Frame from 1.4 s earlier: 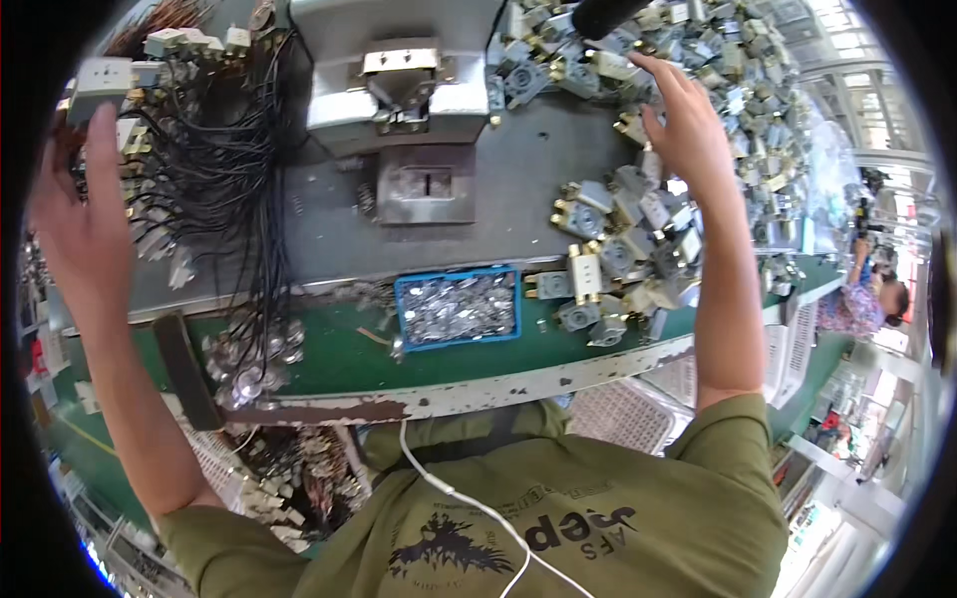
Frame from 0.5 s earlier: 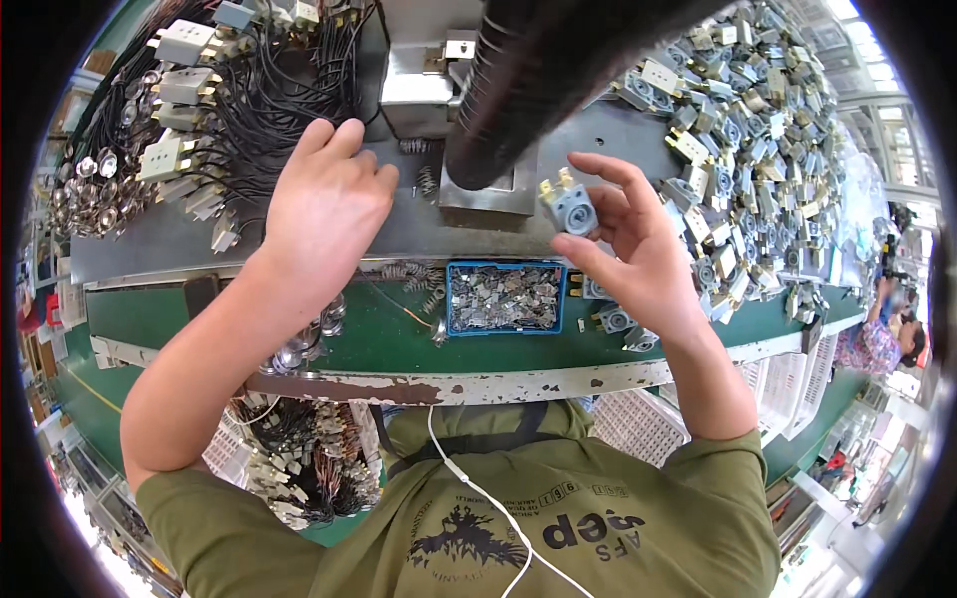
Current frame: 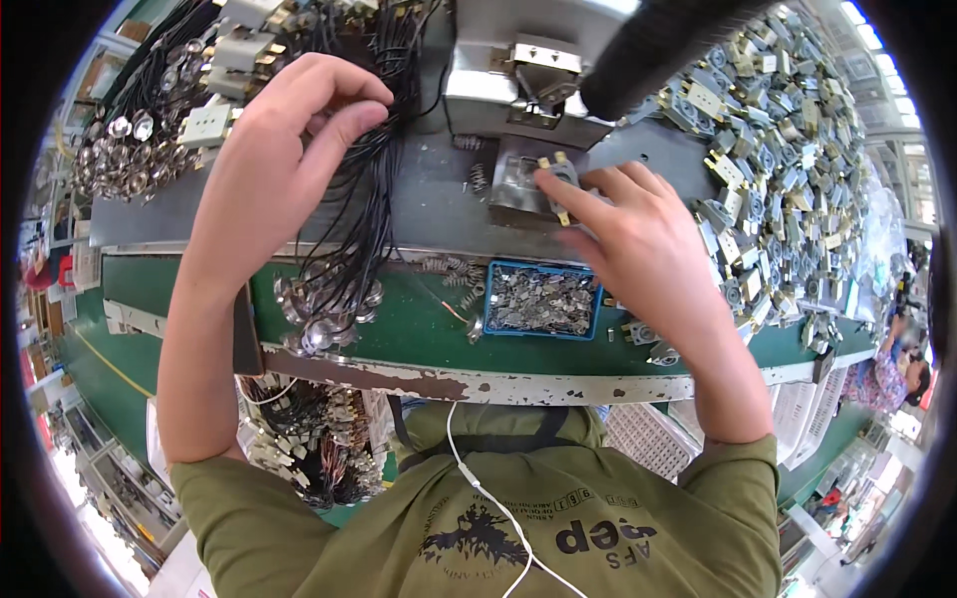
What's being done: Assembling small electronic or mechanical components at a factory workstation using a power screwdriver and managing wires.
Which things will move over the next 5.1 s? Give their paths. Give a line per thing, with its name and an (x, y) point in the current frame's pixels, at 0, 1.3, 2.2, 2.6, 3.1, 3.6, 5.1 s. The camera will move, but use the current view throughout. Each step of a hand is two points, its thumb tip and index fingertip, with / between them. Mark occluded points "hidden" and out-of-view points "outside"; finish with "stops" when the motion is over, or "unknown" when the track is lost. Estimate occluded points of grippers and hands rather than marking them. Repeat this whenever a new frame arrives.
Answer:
round metal capsule with black wire: hidden hidden hidden (410, 318) (439, 321) (448, 310) (536, 276)
bundle of black wires with metal capsules: (366, 187) (361, 201) (359, 215) (363, 207) (370, 311) stops
left hand: (372, 113)/(377, 96) (326, 228)/(310, 214) (312, 219)/(304, 205) (310, 221)/(308, 202) (351, 229)/(355, 212) (392, 299)/(401, 288) (533, 179)/(528, 157)
right hand: (576, 219)/(556, 177) (386, 244)/(392, 253) (418, 237)/(411, 246) (415, 266)/(415, 241) (436, 247)/(419, 237) (441, 243)/(420, 225) (524, 295)/(515, 265)

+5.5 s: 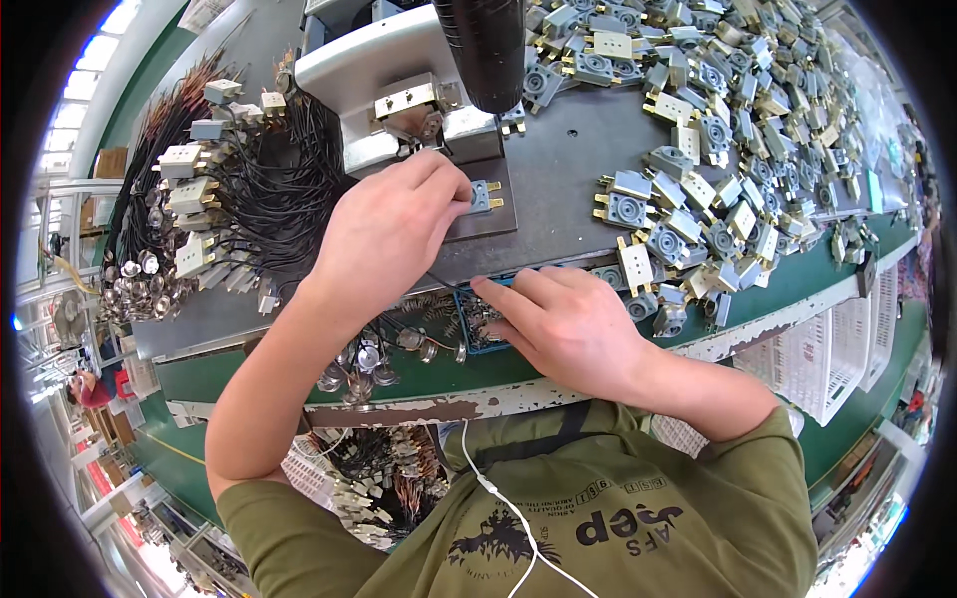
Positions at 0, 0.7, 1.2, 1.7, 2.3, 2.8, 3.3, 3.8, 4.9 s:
round metal capsule with black wire: (503, 278) (536, 247) (509, 234) (510, 191) (475, 249) (481, 262) (458, 325) (457, 311) (456, 304)
left hand: (461, 212)/(456, 198) (405, 274)/(428, 258) (409, 261)/(421, 242) (413, 253)/(412, 233) (410, 272)/(414, 258) (455, 279)/(421, 268) (434, 333)/(450, 320) (435, 315)/(427, 293) (391, 242)/(374, 223)
right hand: (500, 330)/(482, 286) (500, 269)/(463, 230) (515, 233)/(492, 207) (519, 190)/(508, 150) (483, 240)/(462, 222) (498, 280)/(460, 239) (446, 240)/(429, 229) (428, 227)/(420, 208) (409, 232)/(410, 226)

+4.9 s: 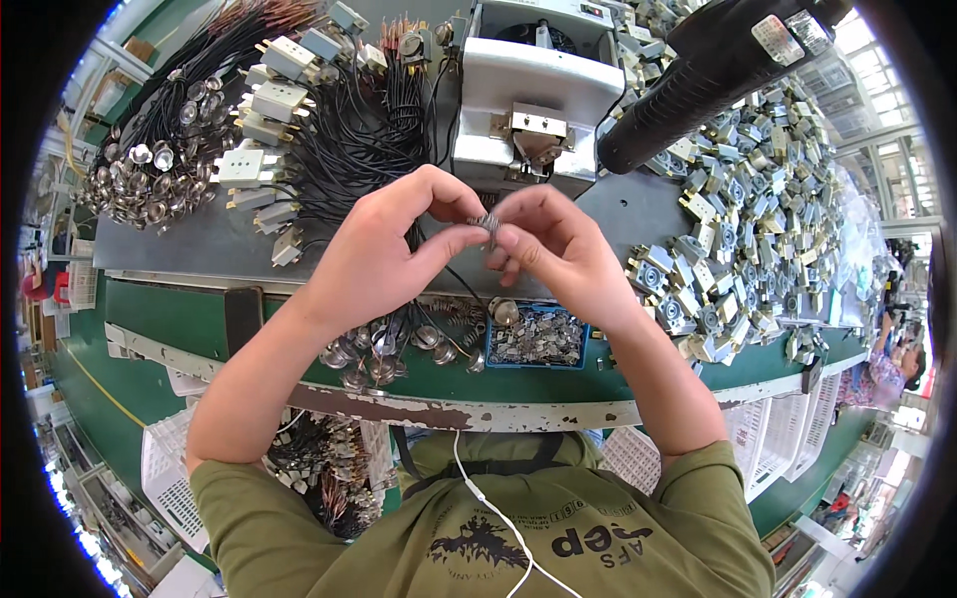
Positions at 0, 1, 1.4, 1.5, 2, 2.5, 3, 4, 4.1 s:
left hand: (474, 238)/(468, 213) (463, 220)/(464, 193) (464, 227)/(468, 183) (463, 228)/(472, 184) (456, 223)/(466, 198) (461, 232)/(459, 209) (464, 243)/(461, 221) (412, 173)/(425, 149) (406, 173)/(419, 148)
right hand: (500, 235)/(489, 229) (501, 219)/(491, 203) (486, 218)/(482, 206) (486, 213)/(483, 210) (491, 206)/(492, 220) (488, 223)/(484, 205) (493, 229)/(494, 218) (481, 218)/(472, 195) (478, 219)/(470, 194)

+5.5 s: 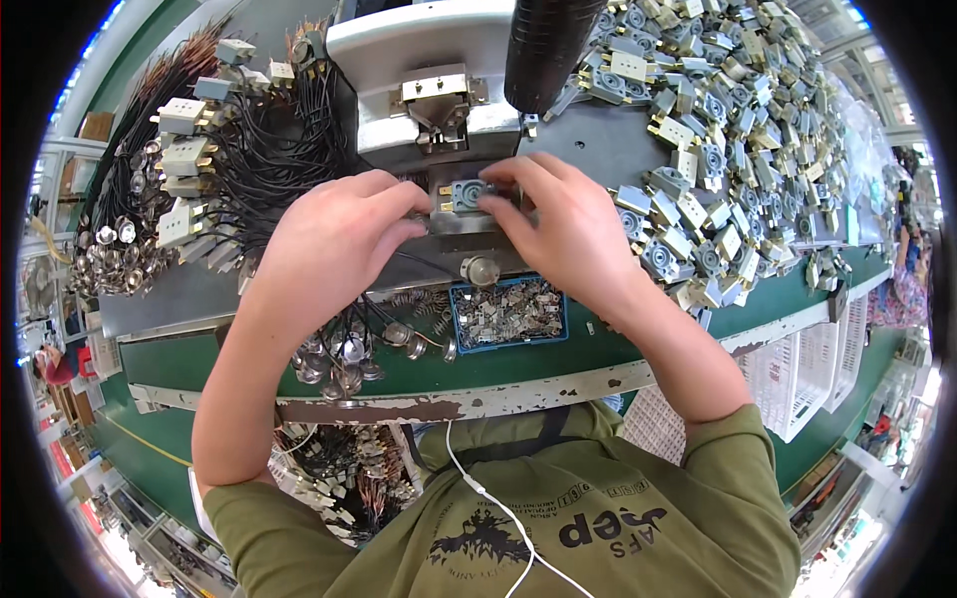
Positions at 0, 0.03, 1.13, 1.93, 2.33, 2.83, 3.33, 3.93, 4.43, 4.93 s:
round metal capsule with black wire: (480, 271) (480, 271) (493, 276) (488, 196) (502, 196) (503, 196) (497, 192) (497, 194) (500, 195) (490, 195)
black power screwdriver: (550, 42) (550, 42) (550, 42) (694, 41) outside outside (578, 4) outside outside (652, 10)
left hand: (422, 233)/(415, 211) (423, 238)/(416, 215) (450, 293)/(478, 255) (464, 213)/(475, 179) stops
right hand: (497, 205)/(496, 182) (493, 203)/(494, 182) (525, 195)/(503, 160) unknown

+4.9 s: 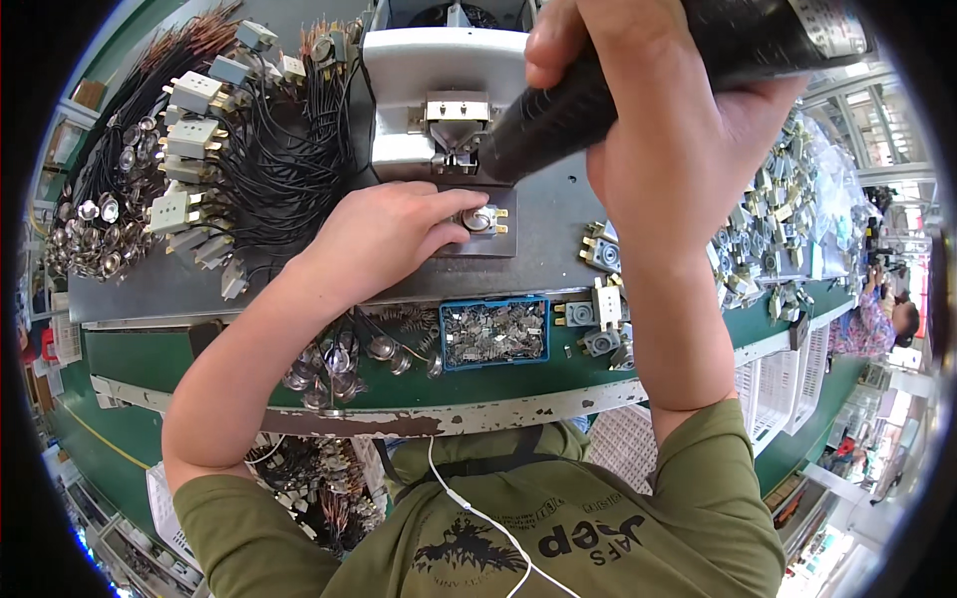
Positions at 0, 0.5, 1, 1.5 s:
black power screwdriver: (665, 67) (624, 32) (654, 73) (661, 93)
right hand: outside outside (495, 7)/outside (516, 70)/(541, 63)

